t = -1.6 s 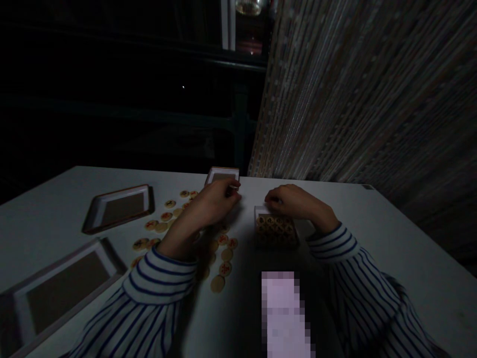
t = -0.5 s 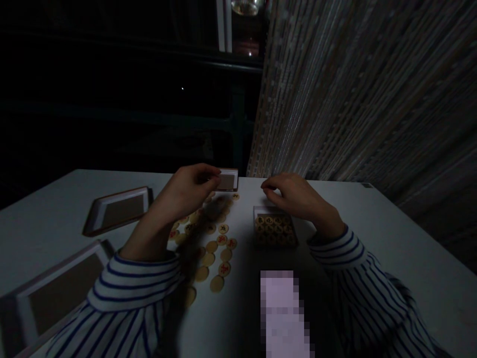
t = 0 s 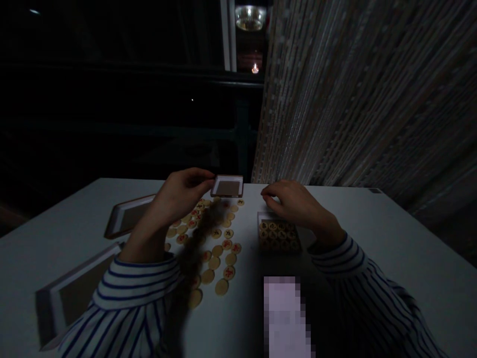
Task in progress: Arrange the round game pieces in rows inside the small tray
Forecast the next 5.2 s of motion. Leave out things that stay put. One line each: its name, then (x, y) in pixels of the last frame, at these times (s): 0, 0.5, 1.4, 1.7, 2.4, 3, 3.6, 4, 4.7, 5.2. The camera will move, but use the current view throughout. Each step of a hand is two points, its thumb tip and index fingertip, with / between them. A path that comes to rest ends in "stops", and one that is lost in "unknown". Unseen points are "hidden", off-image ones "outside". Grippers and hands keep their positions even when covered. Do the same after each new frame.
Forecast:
round wooden game piece with red character: (227, 204) (227, 204) (227, 204) hidden hidden (212, 208) (204, 200) (199, 194) (194, 191) (190, 194)
left hand: (215, 182)/(215, 177) (191, 179)/(190, 175) (169, 191)/(174, 186) (177, 201)/(182, 193) (176, 201)/(181, 192) (178, 202)/(183, 193) (185, 198)/(191, 190) (195, 197)/(198, 190) (191, 193)/(197, 190) (188, 196)/(193, 194)
right hand: (266, 197)/(262, 197) (263, 200)/(259, 201) (237, 202)/(233, 200) (217, 206)/(213, 205) (213, 208)/(212, 210) (211, 210)/(211, 211) (201, 198)/(203, 199) (199, 191)/(199, 192) (195, 190)/(198, 188) (190, 200)/(191, 192)

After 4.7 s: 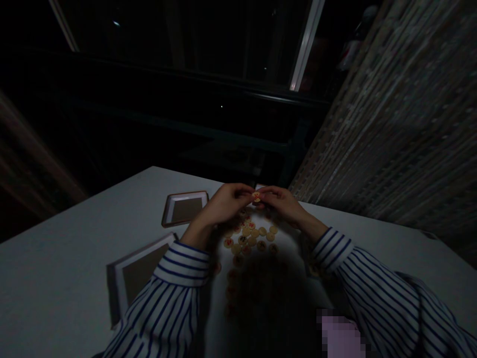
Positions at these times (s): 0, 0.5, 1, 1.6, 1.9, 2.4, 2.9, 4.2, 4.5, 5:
round wooden game piece with red character: (256, 197) (252, 198) (261, 210) (260, 218) (258, 219) (258, 219) (258, 219) hidden hidden hidden
round wooden game piece with black character: (262, 231) (262, 231) (262, 231) (262, 231) (262, 231) (263, 230) (262, 223) (267, 211) (279, 217) (295, 222)
left hand: (256, 198)/(258, 196) (250, 200)/(252, 199) (239, 196)/(236, 194) (238, 204)/(234, 201) (242, 206)/(240, 204) (245, 207)/(244, 206) (252, 213)/(253, 208) (266, 214)/(263, 214) (281, 220)/(277, 220) (302, 225)/(294, 230)
right hand: (258, 196)/(255, 193) (252, 205)/(250, 197) (262, 215)/(259, 213) (258, 220)/(258, 221) (265, 225)/(259, 220) (265, 235)/(256, 228) (264, 223)/(260, 222) (277, 206)/(276, 207) (297, 212)/(293, 213) (303, 227)/(295, 222)

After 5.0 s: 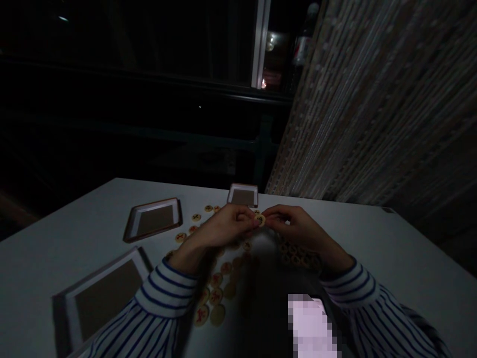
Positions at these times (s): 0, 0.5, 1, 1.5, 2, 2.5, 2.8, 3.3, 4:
round wooden game piece with black character: (259, 219) (276, 213) (289, 204) stops
left hand: (263, 221)/(259, 227) (277, 212)/(277, 221) (291, 202)/(289, 203) (291, 201)/(291, 203) (292, 204)/(291, 205) (294, 206)/(290, 207) (292, 202)/(289, 204) (293, 206)/(290, 207) (291, 210)/(287, 207)
right hand: (266, 223)/(260, 218) (286, 215)/(274, 211) (299, 208)/(288, 203) stops

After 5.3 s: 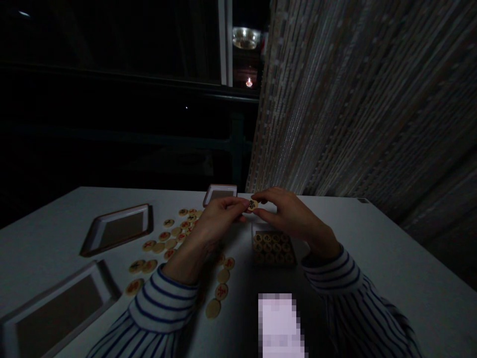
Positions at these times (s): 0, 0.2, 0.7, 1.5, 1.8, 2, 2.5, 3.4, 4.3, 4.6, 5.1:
round wooden game piece with black character: (252, 205) (252, 205) (257, 201) (262, 224) (260, 226) stops
left hand: (253, 202)/(252, 207) (253, 202)/(252, 206) (249, 201)/(250, 202) (249, 221)/(249, 220) (248, 224)/(248, 227) (247, 225)/(247, 229) (245, 225)/(245, 230) stops
right hand: (255, 212)/(249, 200) (255, 212)/(249, 200) (259, 209)/(254, 200) (263, 227)/(263, 226) stops

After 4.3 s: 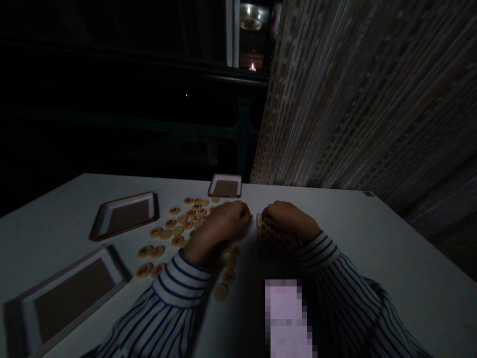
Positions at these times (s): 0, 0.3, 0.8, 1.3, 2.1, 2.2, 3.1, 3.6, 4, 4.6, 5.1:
left hand: (251, 216)/(249, 219) (250, 216)/(249, 220) (250, 216)/(249, 219) (249, 212)/(249, 217) (249, 253)/(250, 254) (249, 258)/(250, 258) (247, 263)/(252, 258) (246, 261)/(252, 258) (243, 265)/(255, 260) (236, 233)/(238, 221) (231, 196)/(235, 192)
right hand: (267, 219)/(267, 219) (268, 218)/(266, 218) (267, 219)/(267, 219) (273, 206)/(268, 203) (306, 259)/(296, 248) (306, 264)/(296, 254) (301, 266)/(293, 266) (303, 262)/(296, 259) (306, 264)/(298, 258) (321, 228)/(313, 221) (283, 201)/(278, 197)

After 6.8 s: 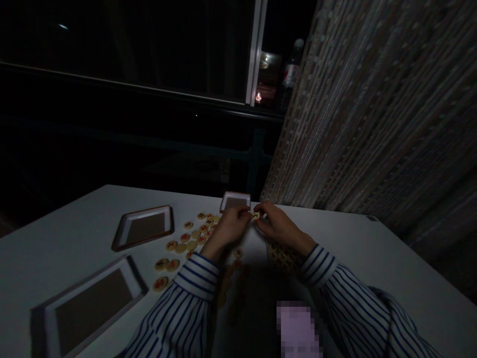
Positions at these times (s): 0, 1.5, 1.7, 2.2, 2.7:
round wooden game piece with black character: (256, 215) (284, 225) (286, 224) (288, 225) (288, 228)
left hand: (251, 214)/(253, 210) (281, 220)/(280, 221) (282, 221)/(283, 221) (284, 228)/(285, 225) (284, 226)/(284, 230)
right hand: (257, 221)/(253, 213) (286, 235)/(282, 224) (287, 231)/(283, 223) (290, 232)/(284, 225) (290, 234)/(284, 228)

